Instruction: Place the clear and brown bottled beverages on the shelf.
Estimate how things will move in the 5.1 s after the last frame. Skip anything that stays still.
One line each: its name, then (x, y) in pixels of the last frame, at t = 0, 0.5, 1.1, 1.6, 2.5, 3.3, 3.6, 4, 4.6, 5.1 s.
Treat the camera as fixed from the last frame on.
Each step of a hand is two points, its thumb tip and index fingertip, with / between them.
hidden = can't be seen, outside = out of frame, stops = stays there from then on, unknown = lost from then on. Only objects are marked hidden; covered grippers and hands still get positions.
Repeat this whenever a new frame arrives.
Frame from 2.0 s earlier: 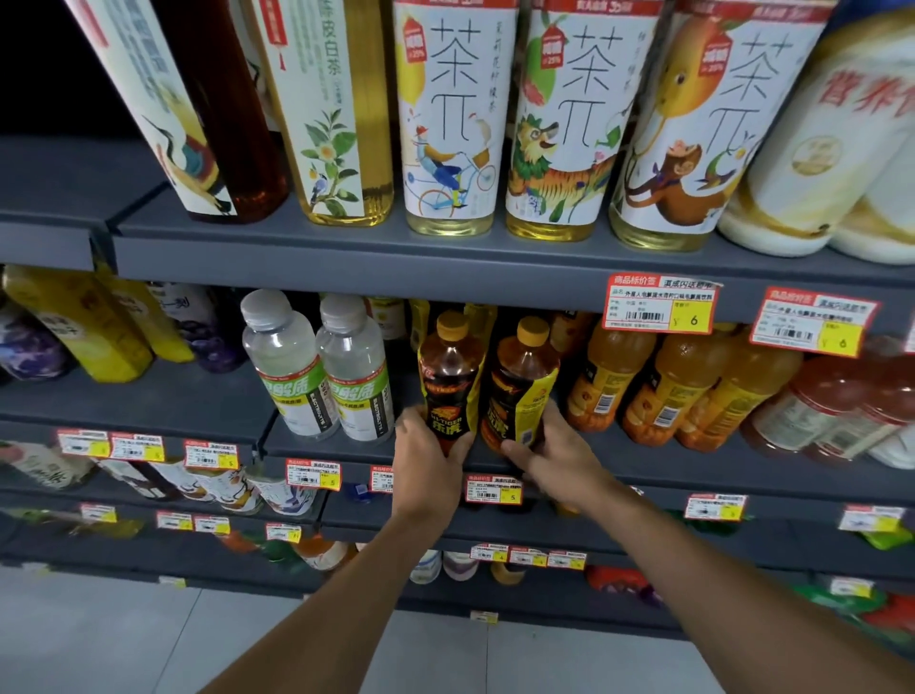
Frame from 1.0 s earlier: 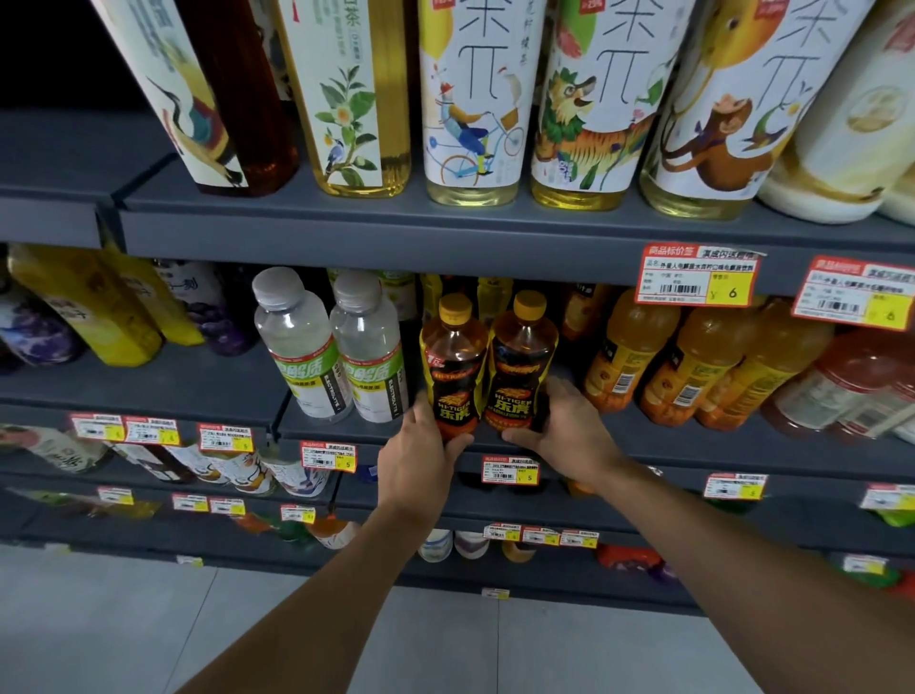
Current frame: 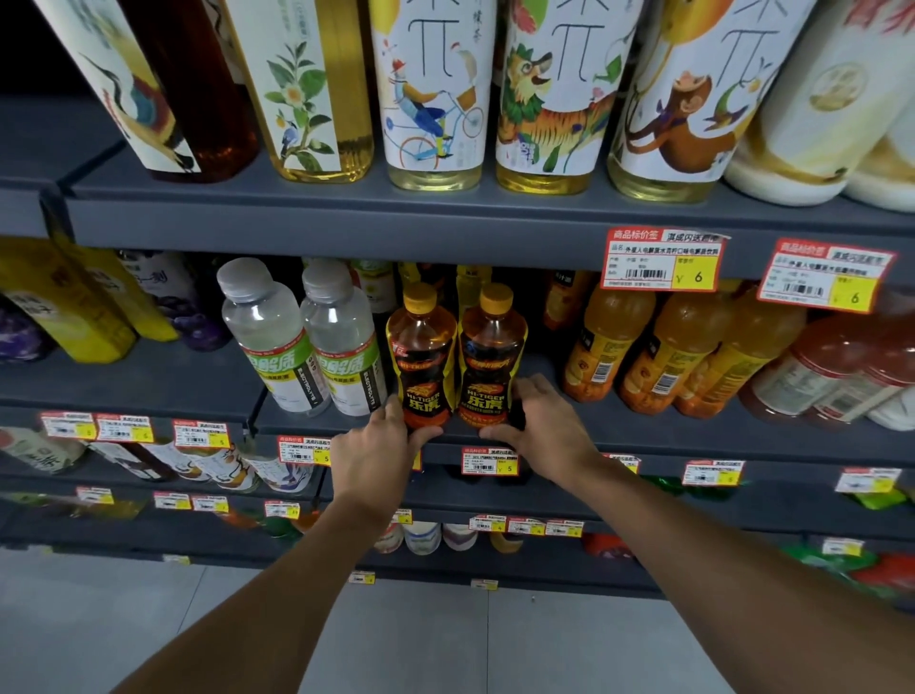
orange juice bottle: (603, 343) (603, 343) (603, 343) (603, 343) (609, 335) (606, 333) (601, 343) (603, 359) (595, 355) (589, 356)
left hand: (441, 425)/(396, 413) (439, 423)/(396, 401) (436, 418)/(397, 402) (450, 420)/(413, 430) (611, 396)/(553, 365) (616, 384)/(586, 349) (614, 394)/(573, 363) (603, 425)/(559, 380) (601, 425)/(555, 386) (590, 435)/(561, 381)
right hand: (479, 427)/(502, 387) (479, 428)/(504, 388) (481, 426)/(505, 389) (510, 421)/(530, 388) (650, 395)/(669, 405) (643, 380)/(664, 388) (650, 415)/(665, 409) (630, 424)/(663, 400) (630, 432)/(652, 392) (628, 437)/(649, 389)

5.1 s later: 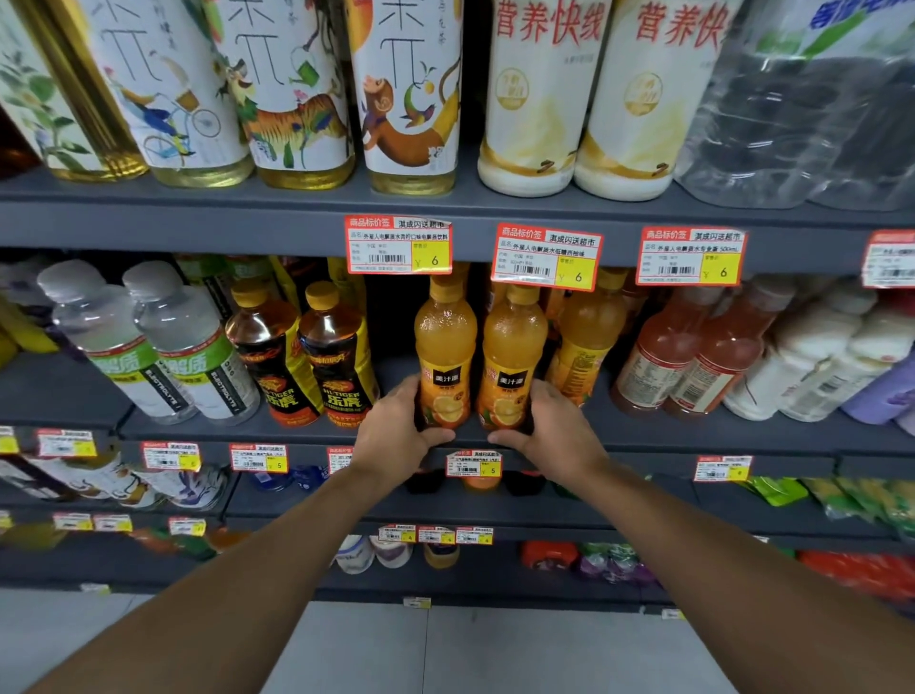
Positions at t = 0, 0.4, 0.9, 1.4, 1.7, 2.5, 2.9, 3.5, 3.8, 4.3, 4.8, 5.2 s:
orange juice bottle: (586, 341) (586, 341) (586, 341) (586, 341) (586, 341) (579, 346) (577, 354) stops
left hand: (454, 432)/(429, 381) (453, 432)/(426, 387) (452, 429)/(426, 385) (453, 428)/(427, 385) (453, 428)/(427, 380) (498, 428)/(481, 421) (504, 416)/(491, 415) (509, 419)/(484, 433) (519, 426)/(477, 444) (517, 421)/(485, 437) (517, 421)/(487, 450) (656, 431)/(640, 423)
right hand: (488, 432)/(514, 386) (490, 431)/(514, 385) (491, 429)/(515, 386) (490, 427)/(513, 388) (490, 428)/(515, 384) (548, 392)/(591, 387) (540, 406)/(584, 378) (550, 433)/(582, 394) (552, 440)/(581, 395) (563, 438)/(579, 390) (566, 436)/(584, 389) (665, 410)/(696, 396)

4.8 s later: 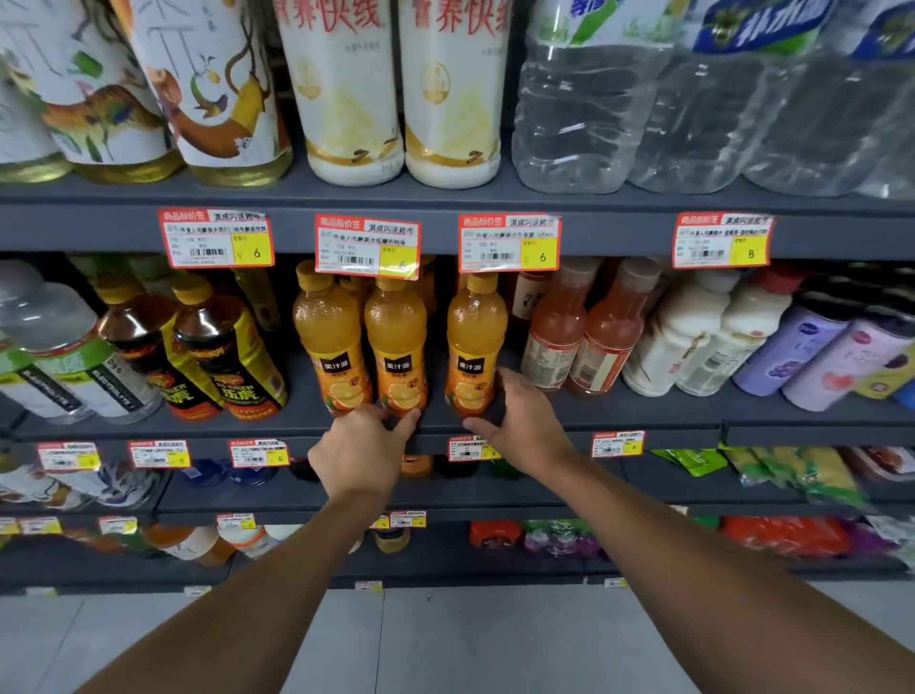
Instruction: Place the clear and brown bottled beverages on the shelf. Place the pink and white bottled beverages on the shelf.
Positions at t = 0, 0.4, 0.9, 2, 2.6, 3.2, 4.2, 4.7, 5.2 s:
left hand: (416, 406)/(389, 436) (538, 411)/(526, 403) (567, 375)/(520, 338) (556, 389)/(531, 369) (568, 395)/(539, 367) (560, 400)/(535, 363) (570, 407)/(536, 369) (564, 409)/(532, 366) (564, 409)/(532, 360)
right hand: (466, 419)/(488, 372) (554, 390)/(583, 375) (577, 374)/(627, 350) (578, 383)/(614, 351) (578, 392)/(628, 358) (592, 395)/(639, 360) (577, 408)/(616, 362) (577, 421)/(612, 370) (583, 417)/(606, 372)

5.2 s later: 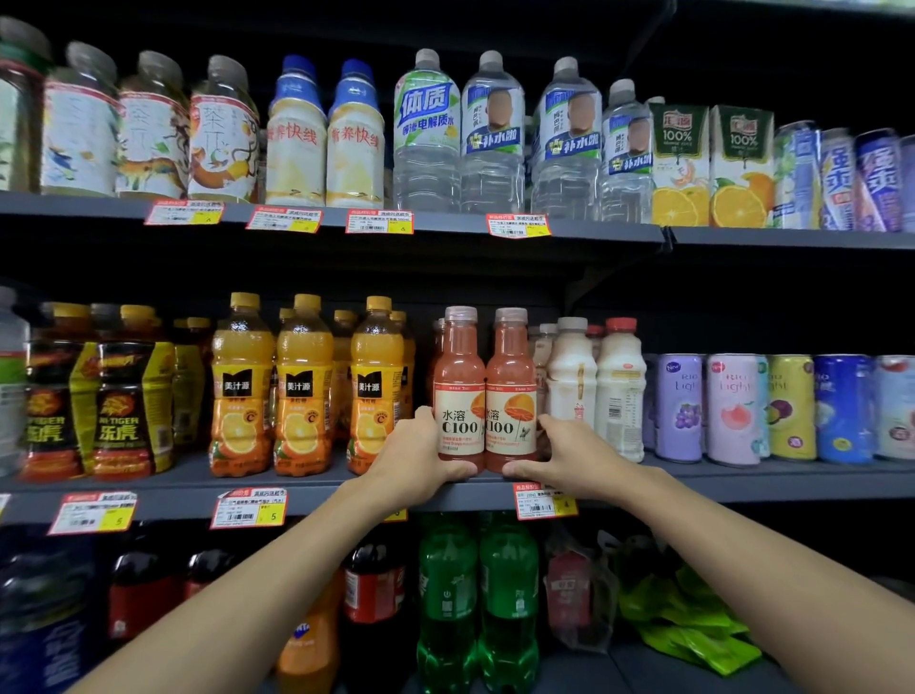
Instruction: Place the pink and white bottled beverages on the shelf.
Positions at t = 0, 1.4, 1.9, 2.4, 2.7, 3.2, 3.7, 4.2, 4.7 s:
white milk drink bottle with white cap: (570, 385) (570, 385) (570, 385) (570, 387) (566, 389) (583, 392) (587, 392) stops
white milk drink bottle with pink cap: (619, 391) (619, 391) (619, 391) (618, 388) (629, 391) (643, 394) stops
left hand: (477, 466)/(440, 420) (471, 465)/(436, 427) (558, 457)/(542, 426) (607, 434)/(553, 404) (605, 449)/(534, 402) (606, 460)/(565, 430) (614, 449)/(566, 426) (600, 451)/(566, 431) (623, 468)/(566, 433)
right hand: (499, 470)/(518, 434) (504, 465)/(521, 434) (600, 425)/(614, 413) (606, 426)/(638, 431) (619, 437)/(638, 424) (623, 439)/(655, 427) (634, 439)/(652, 428) (630, 449)/(648, 421) (630, 454)/(637, 434)

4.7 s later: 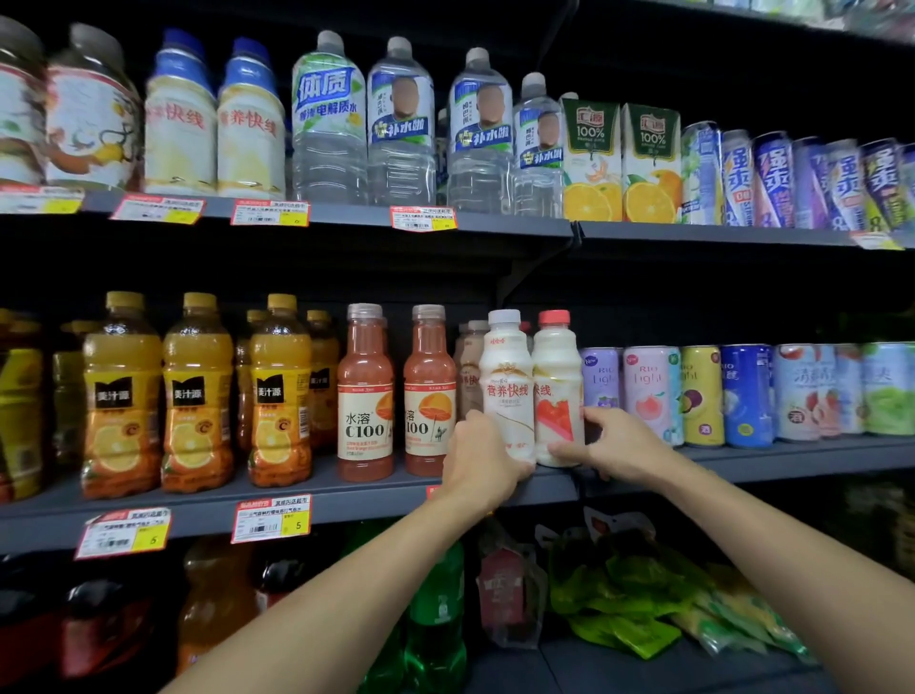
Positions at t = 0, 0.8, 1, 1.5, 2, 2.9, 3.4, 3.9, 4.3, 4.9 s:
left hand: (538, 464)/(484, 431) (529, 467)/(480, 428) (529, 467)/(483, 431) (528, 461)/(485, 435) (528, 463)/(480, 432) (524, 459)/(485, 438) (526, 459)/(486, 439) (525, 459)/(485, 435) (524, 462)/(483, 439) (481, 539)/(468, 522)
right hand: (546, 449)/(556, 429) (543, 466)/(561, 423) (549, 465)/(565, 415) (550, 463)/(560, 415) (551, 463)/(559, 418) (542, 451)/(553, 426) (539, 451)/(567, 413) (549, 465)/(564, 426) (551, 464)/(565, 423) (540, 551)/(555, 533)

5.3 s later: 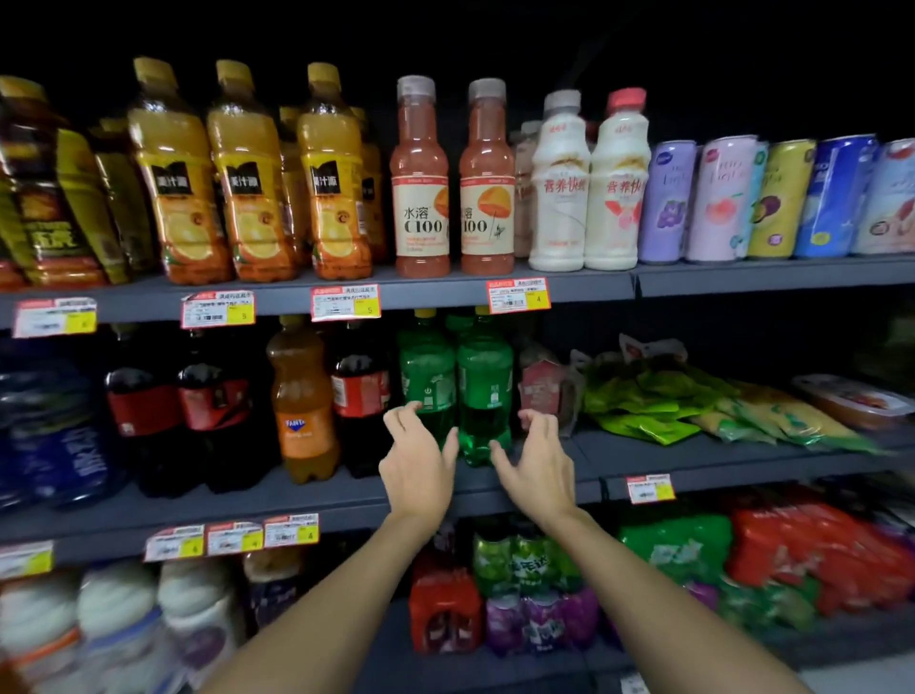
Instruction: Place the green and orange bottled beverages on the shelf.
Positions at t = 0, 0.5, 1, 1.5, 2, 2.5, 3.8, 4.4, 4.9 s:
green Sprite bottle: (485, 384) (485, 381) (523, 388) (507, 390) (505, 390) (500, 390) (495, 390) stops
left hand: (455, 430)/(418, 415) (455, 433)/(404, 436) (466, 438)/(420, 435) (452, 449)/(413, 420) (456, 448)/(411, 418) (451, 457)/(414, 420) (467, 469)/(409, 425) (457, 482)/(412, 417) (456, 477)/(411, 422)
right hand: (492, 441)/(520, 417) (465, 448)/(509, 420) (496, 453)/(549, 428) (487, 457)/(533, 419) (484, 449)/(531, 415) (482, 451)/(527, 416) (486, 471)/(505, 424) (493, 484)/(511, 420) (486, 478)/(504, 424)

